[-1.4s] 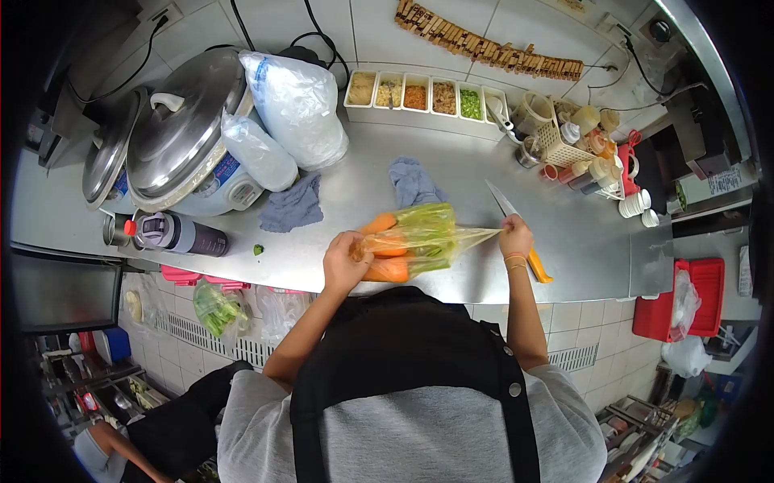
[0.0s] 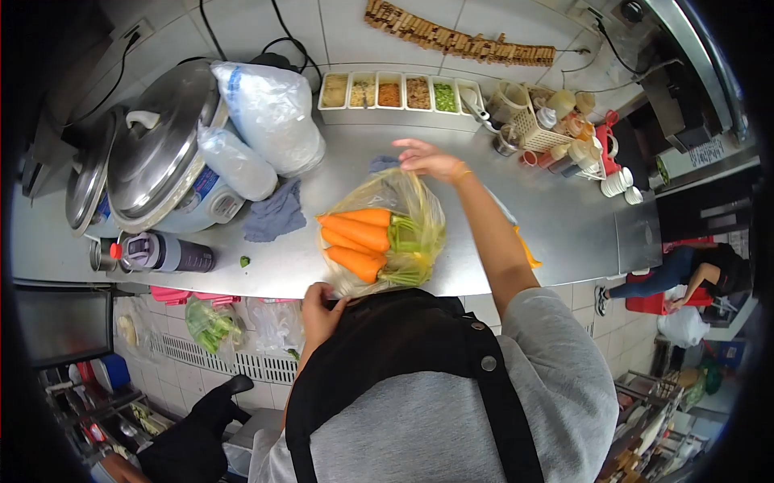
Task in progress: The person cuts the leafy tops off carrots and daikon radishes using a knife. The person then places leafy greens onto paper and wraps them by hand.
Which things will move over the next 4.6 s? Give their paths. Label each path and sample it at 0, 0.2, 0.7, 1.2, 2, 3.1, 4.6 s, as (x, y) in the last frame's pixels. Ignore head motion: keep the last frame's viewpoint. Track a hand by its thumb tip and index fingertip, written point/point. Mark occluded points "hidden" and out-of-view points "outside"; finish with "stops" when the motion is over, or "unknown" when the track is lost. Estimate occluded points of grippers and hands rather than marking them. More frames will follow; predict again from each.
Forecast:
short thick carrot: (357, 263) (357, 263) (393, 243) (397, 245) (402, 242) (411, 244) (289, 235)
long carrot: (351, 245) (351, 245) (370, 223) (380, 223) (380, 223) (380, 223) (407, 231)
thick carrot: (358, 232) (358, 232) (364, 209) (382, 213) stops
tapered carrot: (364, 217) (364, 217) (367, 195) stops
yellow plastic bag: (393, 229) (393, 234) (400, 190) (415, 180) stops
orange-handled knife: (515, 229) (515, 229) (513, 238) (450, 286) (439, 291) (451, 287) (493, 279)
left hand: (344, 298)/(331, 293) (345, 289)/(336, 277) (400, 259)/(394, 233) (408, 257)/(403, 233) (411, 259)/(410, 229) (415, 259)/(416, 230) (413, 246)/(405, 214)
right hand: (404, 163)/(395, 147) (493, 187)/(508, 177) (501, 264)/(502, 272) (450, 317)/(460, 323) (432, 328)/(446, 338) (441, 319)/(453, 328) (477, 316)/(476, 323)

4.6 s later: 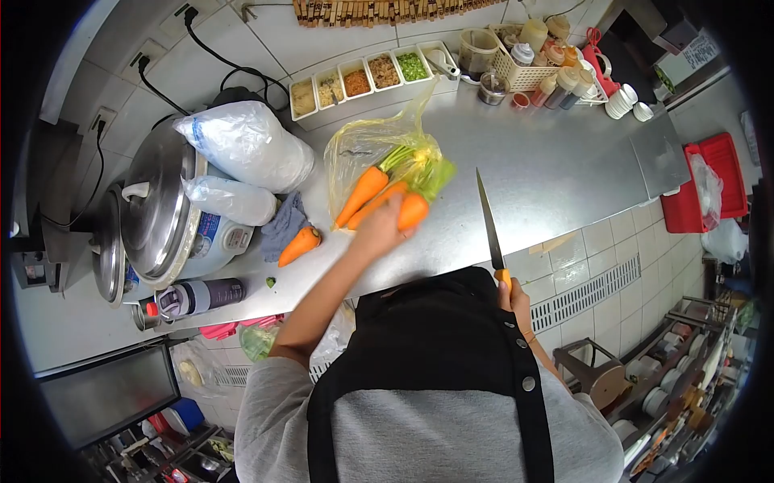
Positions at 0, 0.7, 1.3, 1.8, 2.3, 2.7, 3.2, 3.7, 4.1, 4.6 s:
long carrot: (402, 215) (415, 246) (416, 235) (423, 237) (427, 234) (411, 245) (316, 256) stops
thick carrot: (375, 205) (375, 205) (375, 205) (375, 205) (375, 205) (375, 205) (375, 205) (388, 200) (388, 199) (309, 174)
orange-handled knife: (495, 245) (466, 261) (453, 248) (455, 245) (451, 241) (451, 234) (450, 235) (448, 231) (452, 230) (456, 228)
green carrot stalks: (433, 179) (446, 209) (444, 202) (454, 206) (455, 207) (453, 200) stops
left hand: (414, 227)/(397, 197) (431, 249)/(420, 224) (429, 240)/(417, 214) (433, 243)/(421, 220) (433, 242)/(425, 218) (421, 254)/(408, 223) (375, 235)/(361, 211) (409, 203)/(395, 179) (408, 205)/(395, 179) (313, 170)/(287, 161)
right hand: (500, 282)/(502, 288) (473, 286)/(488, 290) (461, 271)/(476, 277) (458, 265)/(471, 271) (455, 258)/(467, 265) (455, 258)/(467, 262) stops

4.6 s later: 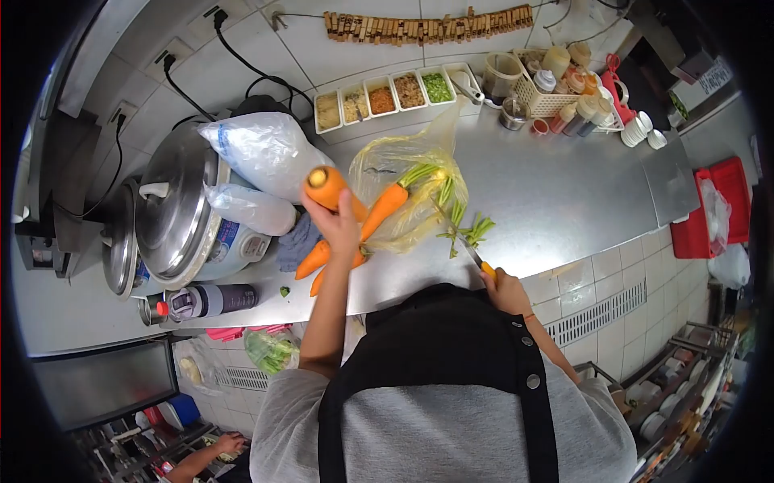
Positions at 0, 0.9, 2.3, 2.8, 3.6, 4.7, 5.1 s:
thick carrot: (335, 192) (321, 219) stops
tapered carrot: (383, 210) (384, 205) (392, 221) (395, 222) (348, 192) (354, 222) (354, 222)
yellow plastic bag: (409, 184) (409, 184) (409, 184) (409, 184) (409, 184) (452, 200) (450, 228)
orange-handled knife: (473, 252) (449, 227) (440, 232) (434, 223) (514, 188) (521, 196) (521, 196)
green carrot stalks: (478, 229) (478, 229) (478, 229) (478, 229) (478, 229) (455, 217) hidden
left hand: (341, 190)/(314, 178) (406, 208)/(386, 187) (412, 224)/(397, 201) (415, 225)/(402, 200) (354, 200)/(332, 178) (469, 237)/(448, 208) (461, 243)/(440, 227)
right hand: (482, 274)/(496, 281) (458, 248)/(476, 248) (447, 249)/(464, 249) (437, 235)/(452, 236) (522, 219)/(534, 211) (461, 208)/(460, 192) (457, 204)/(456, 201)

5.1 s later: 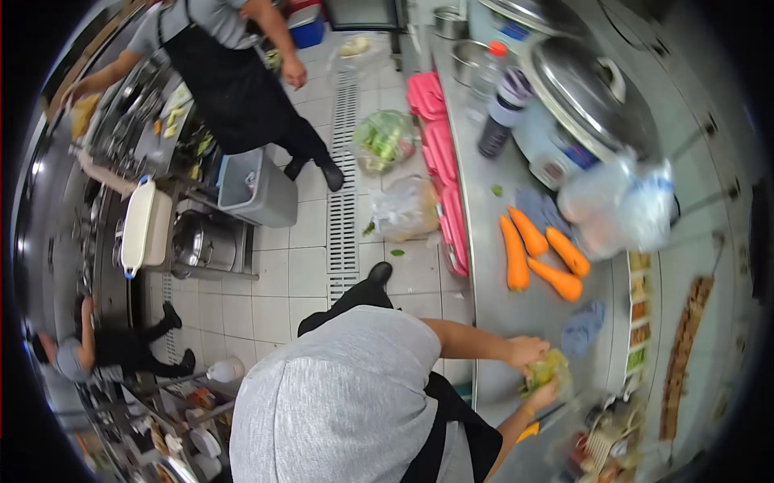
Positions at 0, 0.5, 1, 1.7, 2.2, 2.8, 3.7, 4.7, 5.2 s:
yellow plastic bag: (547, 372) (319, 228) (234, 179) hidden hidden hidden hidden hidden hidden
light blue cloth: (583, 328) (583, 328) (583, 328) (583, 328) (583, 328) (586, 342) (522, 351) (288, 215) (480, 346)
left hand: (525, 378)/(542, 360) (300, 241)/(310, 223) (233, 178)/(227, 184) (263, 194)/(264, 191) (413, 227)/(425, 218) (471, 279)/(484, 283) (445, 276)/(440, 286) (229, 123)/(231, 116) (259, 174)/(259, 175)
right hand: (556, 374)/(553, 372) (341, 220)/(343, 227) (246, 168)/(254, 180) (416, 276)/(441, 286) (533, 365)/(536, 388) (589, 336)/(599, 330) (526, 350)/(537, 341) (285, 202)/(287, 196) (500, 340)/(505, 349)

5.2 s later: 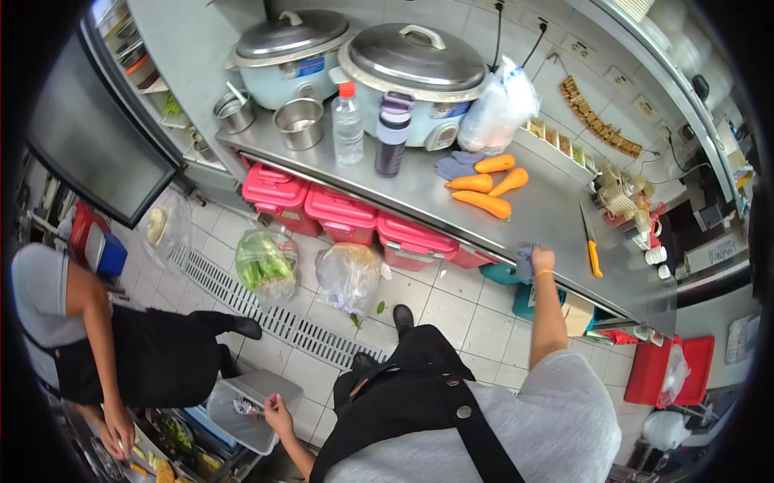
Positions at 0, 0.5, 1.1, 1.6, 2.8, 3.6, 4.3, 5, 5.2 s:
short thick carrot: (472, 182) (472, 182) (480, 192) (425, 226) (199, 254) (194, 237) (224, 161) (252, 125) (253, 127)
long carrot: (484, 203) (484, 203) (493, 213) (451, 233) (209, 243) (204, 232) (241, 156) (287, 155) (296, 155)
thick carrot: (495, 163) (495, 163) (492, 162) (492, 166) hidden (267, 115) (275, 116) stops
tapered carrot: (510, 181) (510, 181) (504, 181) (499, 184) (345, 253) (255, 124) (268, 127) stops
light blue cloth: (526, 262) (477, 238) (543, 219) stops
left hand: (276, 395)/(275, 396) (384, 265)/(380, 253) (484, 221)/(485, 201) (446, 247)/(436, 238) (210, 256)/(211, 254) (205, 232)/(208, 236) (233, 167)/(231, 168) (261, 136)/(252, 126) (261, 140)/(250, 125)
right hand: (534, 244)/(538, 243) (483, 219)/(478, 212) (513, 180)/(503, 153) (510, 187)/(500, 172) (344, 266)/(347, 268) (257, 132)/(266, 119) (224, 141)/(234, 130) (276, 166)/(281, 150) (286, 168)/(296, 149)

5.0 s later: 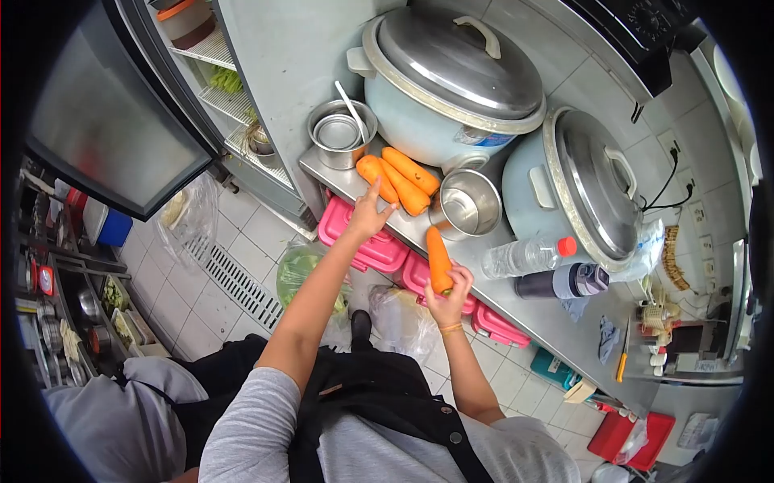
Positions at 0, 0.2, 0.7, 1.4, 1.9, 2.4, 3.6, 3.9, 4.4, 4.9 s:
long carrot: (439, 260) (437, 247) (407, 176) (404, 169) stops
clear bag of mixed produce: (402, 321) (402, 321) (402, 321) (402, 321) (402, 321) (402, 321) (400, 312) (396, 308) (396, 310) (379, 306)
long bag of purple eggplants: hidden hidden hidden hidden hidden hidden hidden (388, 336) (403, 345) (386, 357)
left hand: (395, 207)/(377, 178) (391, 210)/(375, 177) (397, 204)/(361, 181) (361, 214)/(345, 192) (287, 372)/(286, 371) (320, 386)/(318, 386) (371, 310)/(371, 309) (372, 307)/(376, 312) (370, 308)/(367, 307) (346, 318)/(359, 319)
right hand: (429, 280)/(449, 271) (431, 273)/(453, 255) (412, 201)/(426, 169) (416, 290)/(426, 261) (422, 401)/(427, 377) (342, 321)/(343, 318) (379, 340)/(376, 336) (394, 318)/(396, 309) (398, 346)/(401, 342) (414, 336)/(403, 343)

